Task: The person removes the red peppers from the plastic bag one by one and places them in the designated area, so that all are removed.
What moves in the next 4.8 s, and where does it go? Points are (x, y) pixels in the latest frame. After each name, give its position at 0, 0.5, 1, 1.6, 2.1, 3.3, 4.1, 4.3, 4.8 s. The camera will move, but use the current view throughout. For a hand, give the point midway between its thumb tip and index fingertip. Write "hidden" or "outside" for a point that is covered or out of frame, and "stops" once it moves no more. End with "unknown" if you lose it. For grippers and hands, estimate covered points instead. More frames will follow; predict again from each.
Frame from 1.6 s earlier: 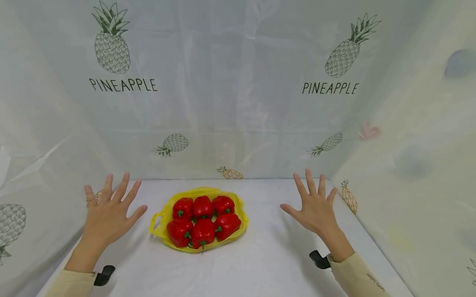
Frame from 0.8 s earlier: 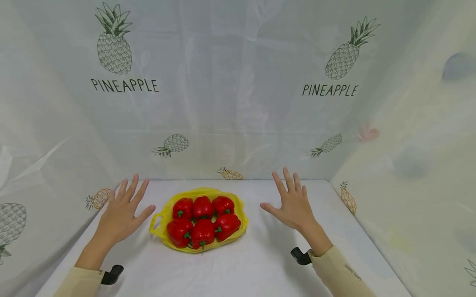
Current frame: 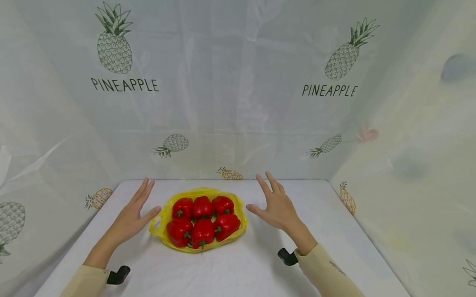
left hand: (155, 197) (158, 201) (163, 213) (166, 220) stops
right hand: (253, 192) (245, 196) (238, 200) (228, 210) (222, 215) (221, 225) stops

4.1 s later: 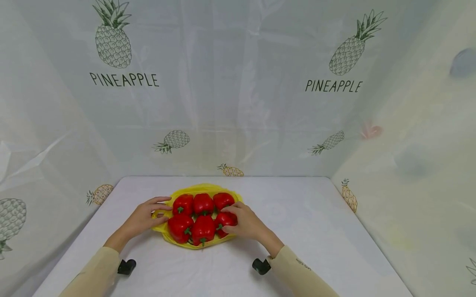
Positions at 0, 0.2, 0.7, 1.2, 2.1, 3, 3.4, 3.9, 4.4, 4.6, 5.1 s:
red bell pepper: (226, 223) (226, 223) (226, 223) (229, 221) (253, 204) (263, 199) stops
right hand: (222, 224) (223, 224) (223, 224) (226, 221) (253, 203) (263, 198) stops

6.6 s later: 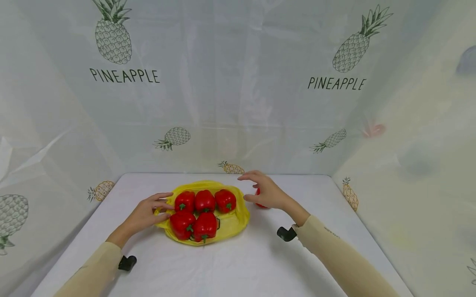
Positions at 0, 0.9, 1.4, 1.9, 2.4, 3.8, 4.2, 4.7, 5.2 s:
red bell pepper: (205, 226) (205, 226) (205, 226) (205, 226) (205, 229) (212, 225) (224, 213) (249, 199) (274, 190)
right hand: (242, 190) (216, 209) (208, 218) (203, 225) (200, 232) (208, 225) (220, 213) (248, 198) (273, 189)

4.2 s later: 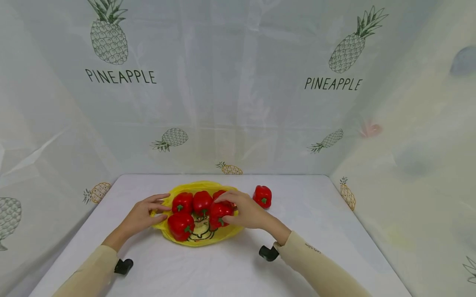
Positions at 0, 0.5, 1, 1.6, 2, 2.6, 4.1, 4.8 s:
red bell pepper: (222, 214) (247, 199) (272, 190) (285, 191) (285, 194) (284, 197) stops
right hand: (218, 214) (246, 198) (271, 190) (285, 191) (286, 194) stops

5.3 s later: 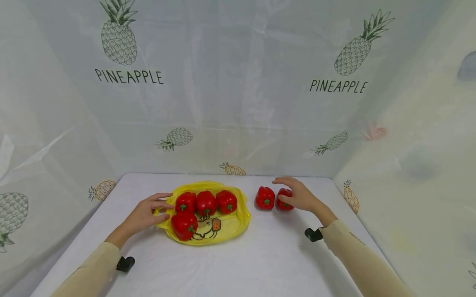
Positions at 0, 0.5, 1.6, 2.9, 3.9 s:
right hand: (278, 191) (250, 196) (195, 216) (182, 229) (183, 231)

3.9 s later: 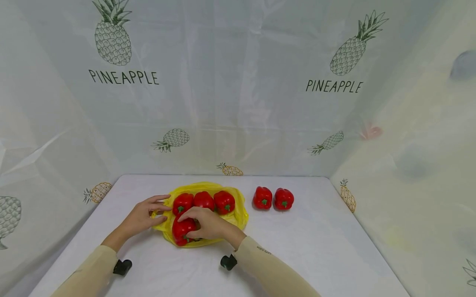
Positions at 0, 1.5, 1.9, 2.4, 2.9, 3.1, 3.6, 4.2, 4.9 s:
red bell pepper: (184, 229) (224, 214) (248, 206) (279, 195) (303, 189) (308, 192) (310, 196) (307, 200) (306, 200)
right hand: (180, 233) (223, 216) (248, 208) (283, 196) (308, 190) (314, 192) (315, 196) (311, 199) (311, 200)

